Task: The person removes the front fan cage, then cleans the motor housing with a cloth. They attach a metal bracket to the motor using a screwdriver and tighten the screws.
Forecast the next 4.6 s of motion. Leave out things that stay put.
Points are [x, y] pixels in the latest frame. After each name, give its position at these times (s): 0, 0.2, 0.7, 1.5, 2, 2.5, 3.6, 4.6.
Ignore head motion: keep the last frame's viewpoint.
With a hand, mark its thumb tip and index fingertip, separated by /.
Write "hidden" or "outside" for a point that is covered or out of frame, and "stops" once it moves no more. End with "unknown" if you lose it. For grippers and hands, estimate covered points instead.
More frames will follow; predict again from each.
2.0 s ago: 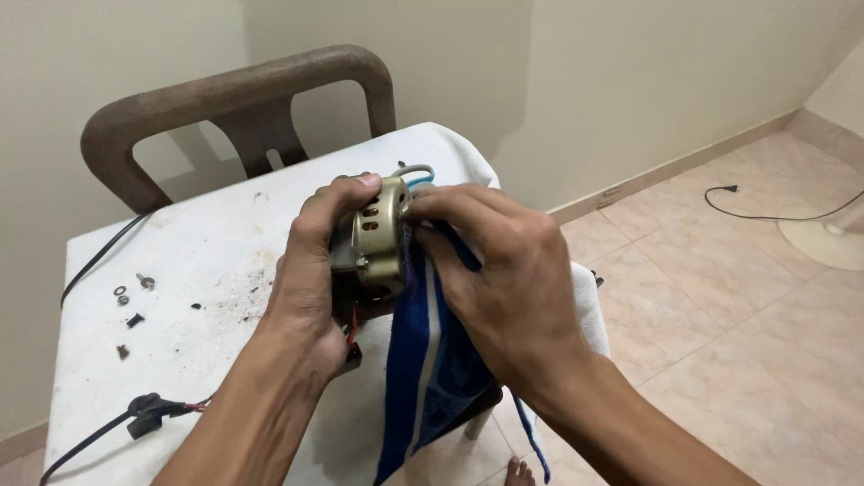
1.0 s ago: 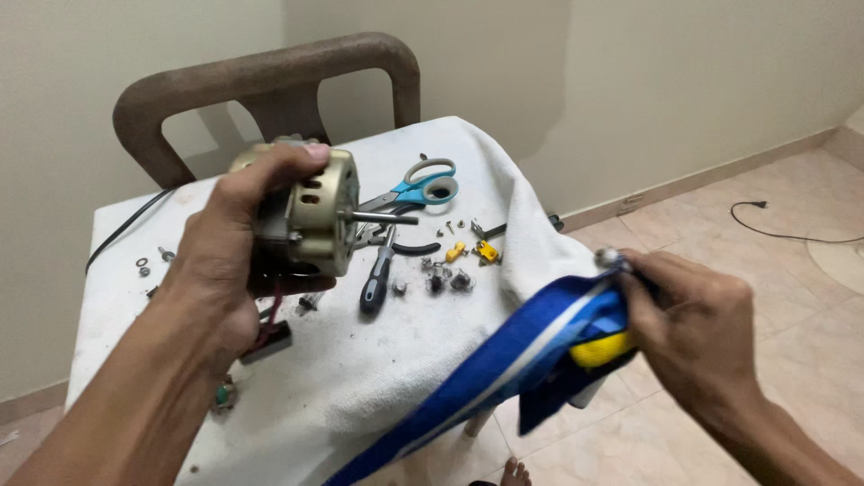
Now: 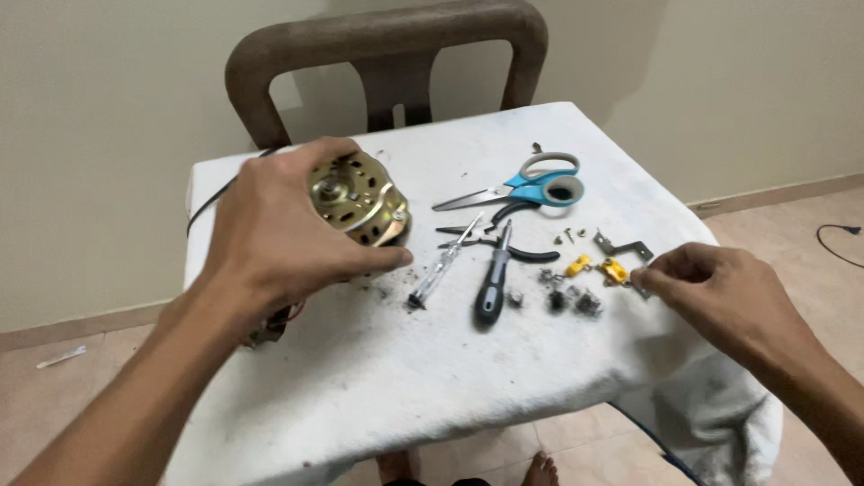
bent metal bracket: [625, 248] [628, 227] [681, 161] [666, 166] [655, 246] [744, 312] [779, 239] [710, 263]
black wired capacitor: [294, 305] [293, 302] [291, 296] [293, 265] stops
left hand: [388, 263]/[341, 153] [406, 264]/[374, 159] [403, 252]/[359, 182] [394, 223]/[371, 187] [395, 217]/[364, 171] [405, 205]/[364, 162] [401, 206]/[362, 170] [694, 331]/[668, 254]
right hand: [648, 286]/[663, 290] [653, 266]/[664, 266] [726, 206]/[703, 216] [710, 212]/[709, 216] [690, 298]/[703, 292] [750, 374]/[771, 386] [768, 295]/[769, 285] [709, 278]/[709, 279]

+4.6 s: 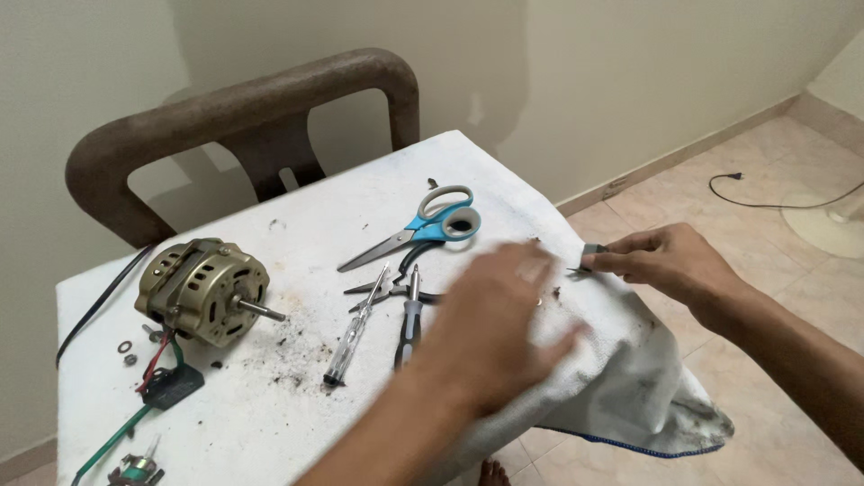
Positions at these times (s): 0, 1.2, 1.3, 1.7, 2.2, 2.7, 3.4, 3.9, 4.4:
brass-coloured fan motor: [205, 290] [205, 290] [205, 290] [205, 290] [205, 290] [205, 290] [205, 290] [229, 289] [238, 294]
bent metal bracket: [590, 258] [620, 196] [631, 220] [624, 269] [605, 250] [645, 281] [517, 191] [454, 208] [324, 217]
left hand: [588, 336]/[550, 266] [629, 399]/[609, 306] [628, 400]/[613, 305] [628, 402]/[610, 308] [630, 405]/[611, 308] [632, 413]/[611, 317] [179, 271]/[148, 325] [247, 265]/[226, 301] [255, 297]/[220, 305]
right hand: [596, 264]/[599, 262] [614, 214]/[625, 191] [619, 229]/[616, 202] [639, 274]/[618, 255] [627, 244]/[610, 251] [658, 298]/[650, 309] [539, 196]/[534, 206] [475, 216]/[470, 226] [348, 210]/[347, 209]

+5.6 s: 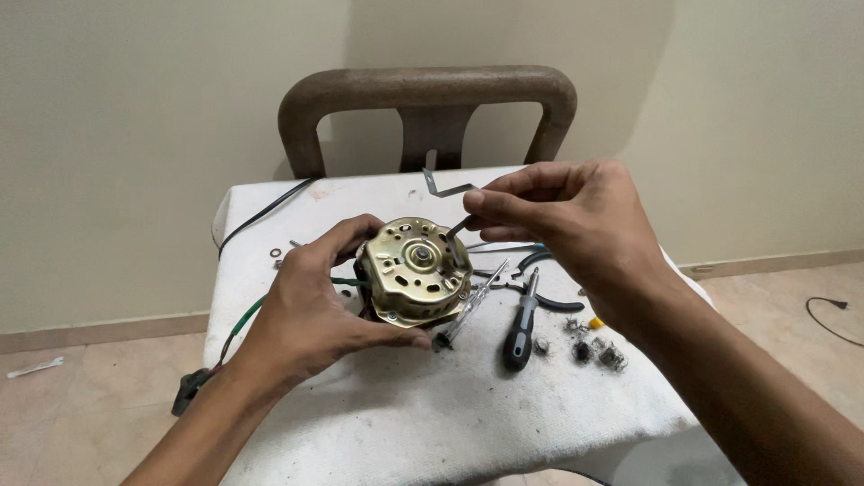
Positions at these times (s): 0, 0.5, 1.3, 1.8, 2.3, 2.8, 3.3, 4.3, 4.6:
brass-coloured fan motor: [414, 270] [413, 272] [408, 273] [402, 280] [399, 278] [405, 278] [379, 256] [346, 226] [346, 226]
bent metal bracket: [456, 197] [470, 205] [513, 187] [486, 227] [460, 266] stops
black wired capacitor: [322, 294] [322, 294] [322, 294] [322, 294] [322, 294] [315, 312] [292, 345] [312, 321] [301, 313]
left hand: [428, 350]/[392, 228] [423, 351]/[388, 237] [416, 350]/[381, 234] [396, 358]/[373, 234] [312, 389]/[284, 340] [299, 343]/[292, 308] [281, 316]/[294, 344] [274, 263]/[336, 311] [249, 230]/[319, 307]
right hand: [486, 202]/[482, 197] [493, 198]/[493, 190] [545, 176]/[541, 165] [408, 358]/[426, 236] [388, 344]/[416, 234] [400, 342]/[421, 236] [373, 262]/[393, 219] [375, 271]/[325, 252] [308, 290]/[288, 285]

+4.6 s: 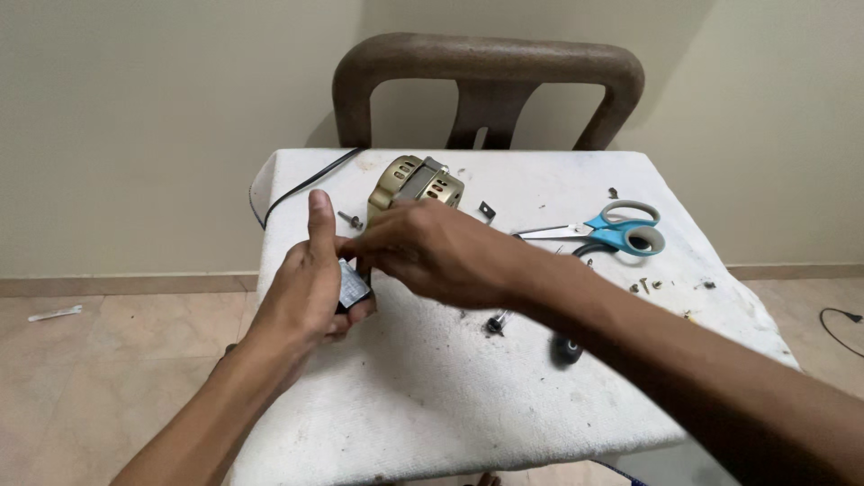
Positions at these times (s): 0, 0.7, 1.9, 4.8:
black wired capacitor: [351, 285] [348, 269] [355, 263] [345, 297]
left hand: [313, 194]/[371, 281] [302, 193]/[388, 231] [373, 238]/[392, 256] unknown
right hand: [367, 263]/[345, 255] [410, 193]/[425, 64] [527, 313]/[531, 340] [695, 276]/[689, 272]

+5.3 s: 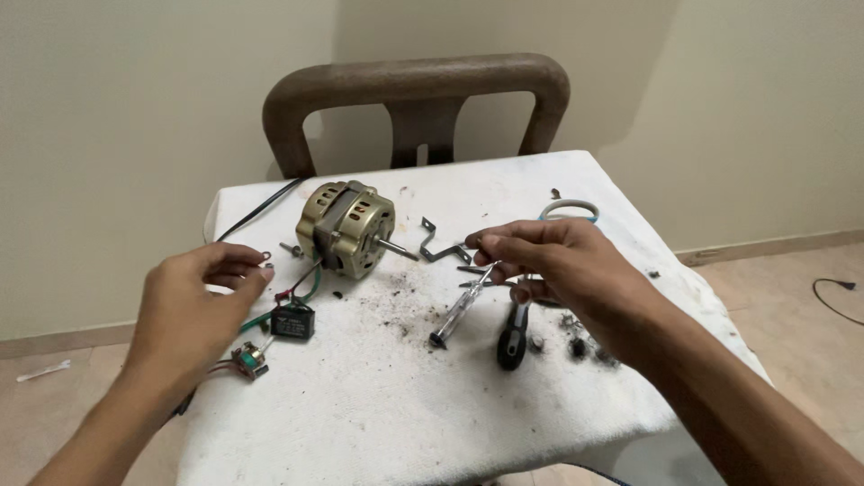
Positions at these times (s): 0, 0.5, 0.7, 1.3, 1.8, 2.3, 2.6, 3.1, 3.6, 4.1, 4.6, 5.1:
brass-coloured fan motor: [347, 228] [342, 237] [352, 238] [356, 244] [360, 253] [401, 267] [427, 273] [432, 273] stops
black wired capacitor: [293, 321] [293, 321] [293, 321] [293, 321] [293, 321] [293, 321] [293, 321] [293, 321] [365, 325] [299, 358] [321, 255] [346, 259]
small metal screw: [479, 247] [409, 274] [384, 297] hidden hidden [456, 212] [444, 197] hidden hidden hidden hidden hidden
left hand: [266, 275]/[257, 264] [302, 211]/[290, 273] [324, 204]/[312, 261] [357, 207]/[332, 249] [391, 254]/[335, 230] [441, 317]/[365, 169] [457, 325]/[365, 160] [393, 293]/[337, 209] [351, 367]/[331, 329] [317, 341]/[314, 324] [336, 251]/[349, 282] [365, 252]/[380, 278]
right hand: [489, 238]/[475, 254] [420, 268]/[404, 283] [395, 289]/[384, 296] [396, 285]/[386, 294] [433, 293]/[424, 302] [463, 229]/[457, 218] [443, 206]/[446, 194] [437, 198]/[432, 200] [442, 188]/[433, 194] [461, 180]/[450, 190] [478, 179]/[458, 193] [486, 175]/[461, 190]

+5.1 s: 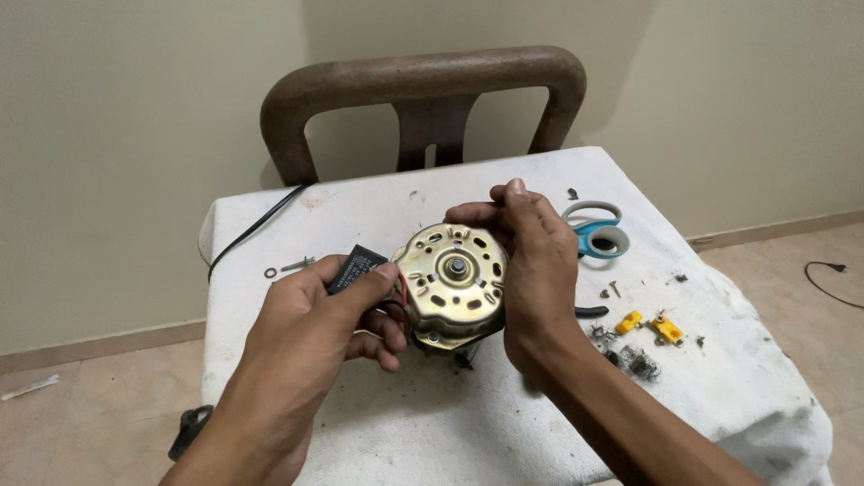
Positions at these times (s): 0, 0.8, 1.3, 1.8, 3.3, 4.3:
black wired capacitor: [359, 271] [358, 270] [358, 266] [380, 252] [337, 270] [392, 290]
left hand: [387, 270]/[403, 297] [385, 271]/[399, 299] [381, 268]/[390, 292] [378, 254]/[393, 271] [296, 247]/[330, 258] [408, 321]/[383, 261]

